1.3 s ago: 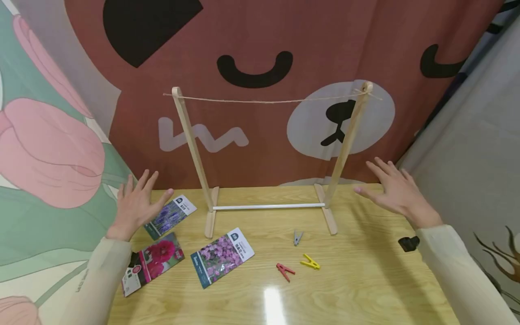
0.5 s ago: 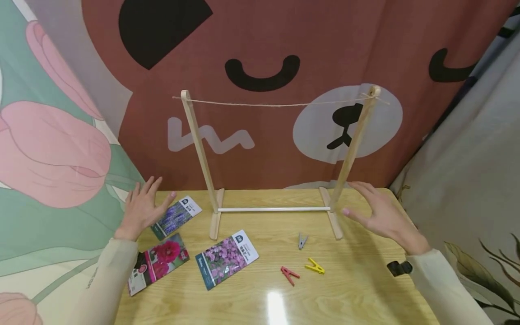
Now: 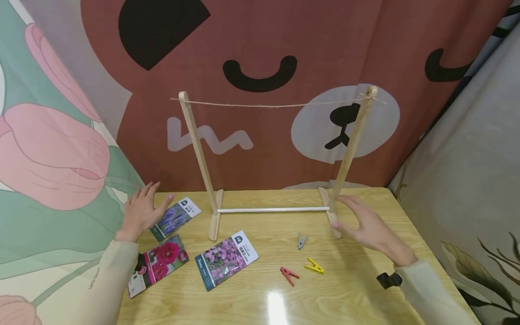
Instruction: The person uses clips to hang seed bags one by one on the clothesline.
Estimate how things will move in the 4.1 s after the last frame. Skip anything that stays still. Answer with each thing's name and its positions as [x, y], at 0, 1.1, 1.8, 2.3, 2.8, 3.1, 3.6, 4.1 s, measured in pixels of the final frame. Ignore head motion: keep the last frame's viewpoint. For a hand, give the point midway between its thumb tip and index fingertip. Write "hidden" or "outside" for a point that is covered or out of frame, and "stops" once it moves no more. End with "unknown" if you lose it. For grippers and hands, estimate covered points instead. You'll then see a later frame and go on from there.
left hand: [167, 190] [172, 202] [169, 209] [168, 217] [168, 221] [168, 221] [165, 219] [161, 213]
right hand: [336, 210] [323, 232] [320, 242] [317, 255] [313, 262] [311, 264] [309, 268] [309, 268]

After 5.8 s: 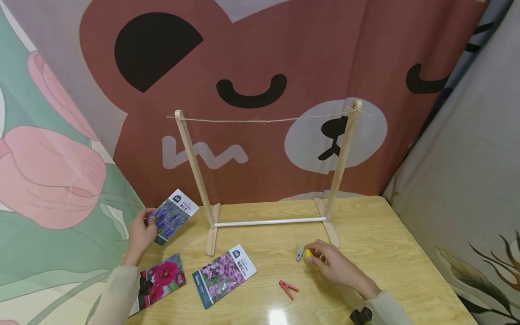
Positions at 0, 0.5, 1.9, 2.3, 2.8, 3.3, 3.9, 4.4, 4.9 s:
lavender seed packet: [171, 217] [172, 209] [171, 207] [176, 204] [182, 201] [188, 197] [195, 192] [199, 187] [204, 183]
yellow clothespin: [308, 254] [307, 245] [297, 227] [296, 217] [290, 210] [282, 198] [273, 182] [262, 164] [254, 151]
left hand: [154, 213] [155, 214] [156, 214] [161, 212] [167, 209] [174, 205] [180, 199] [185, 193] [189, 190]
right hand: [308, 254] [307, 245] [296, 223] [295, 214] [289, 207] [281, 198] [272, 179] [263, 160] [253, 147]

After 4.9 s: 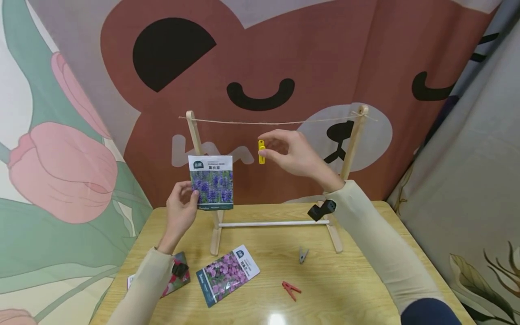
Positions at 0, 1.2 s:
lavender seed packet: [211, 182] [221, 171]
yellow clothespin: [262, 152] [241, 126]
left hand: [197, 189] [205, 176]
right hand: [261, 148] [239, 119]

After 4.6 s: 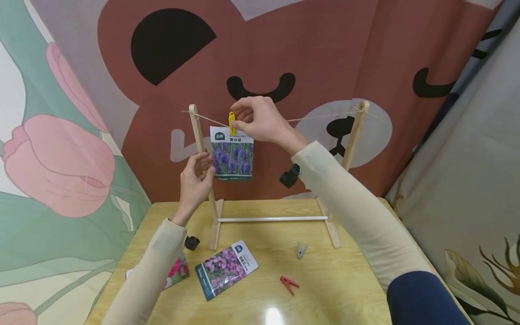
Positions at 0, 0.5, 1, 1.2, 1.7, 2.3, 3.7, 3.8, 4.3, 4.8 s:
left hand: [213, 161] [208, 166] [204, 178] [201, 183] [200, 192] [195, 200] [179, 222] [178, 224] [174, 237] [174, 251]
right hand: [233, 117] [242, 134] [249, 159] [253, 167] [266, 180] [274, 191] [286, 218] [286, 220] [293, 228] [299, 239]

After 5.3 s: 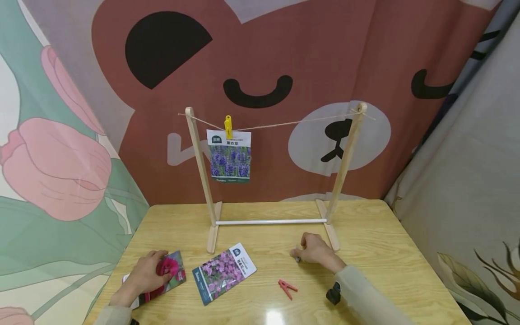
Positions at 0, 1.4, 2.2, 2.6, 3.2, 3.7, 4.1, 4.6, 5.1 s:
red flower seed packet: [160, 280] [157, 290] [155, 286] [160, 275] [174, 262] [190, 251] [201, 241] [218, 230] [231, 221]
gray clothespin: [297, 256] [301, 252] [302, 243] [302, 237] [303, 226] [303, 215] [302, 208] [303, 198] [306, 189]
left hand: [171, 264] [164, 262] [162, 255] [168, 247] [176, 236] [185, 230] [193, 227] [207, 219] [217, 211]
right hand: [299, 250] [301, 247] [301, 236] [301, 230] [303, 219] [303, 211] [304, 206] [305, 196] [307, 186]

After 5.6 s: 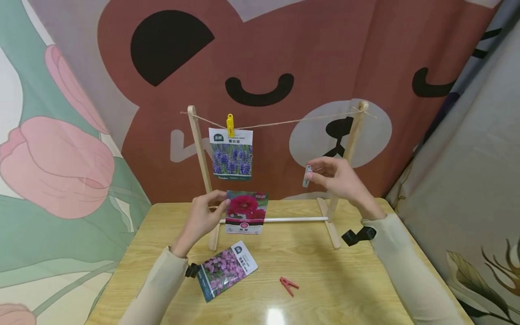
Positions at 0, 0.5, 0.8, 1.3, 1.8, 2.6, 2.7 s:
red flower seed packet: [245, 212] [254, 207] [259, 202] [262, 194] [265, 185] [273, 172] [273, 171]
gray clothespin: [307, 176] [308, 166] [306, 159] [306, 146] [305, 136] [297, 121] [296, 120]
left hand: [232, 200] [240, 194] [243, 188] [245, 181] [248, 172] [255, 157] [257, 156]
right hand: [309, 172] [310, 161] [308, 153] [307, 142] [307, 132] [298, 117] [297, 115]

